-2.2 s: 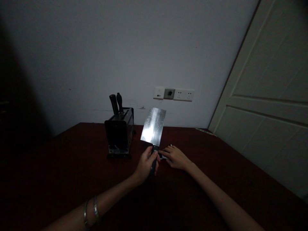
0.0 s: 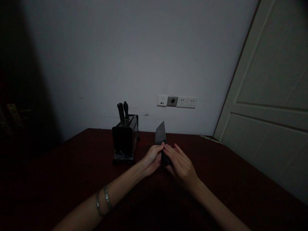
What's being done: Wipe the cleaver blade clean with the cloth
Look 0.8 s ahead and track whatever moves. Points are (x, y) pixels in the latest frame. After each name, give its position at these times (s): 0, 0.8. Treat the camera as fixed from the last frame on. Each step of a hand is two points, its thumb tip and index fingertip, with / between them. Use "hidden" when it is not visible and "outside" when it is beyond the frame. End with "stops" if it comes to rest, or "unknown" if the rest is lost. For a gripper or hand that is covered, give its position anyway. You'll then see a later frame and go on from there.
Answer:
steel cleaver with black handle: (161, 139) (164, 119)
left hand: (166, 143)/(170, 148) (173, 140)/(185, 145)
right hand: (167, 163)/(164, 150) (167, 116)/(165, 111)

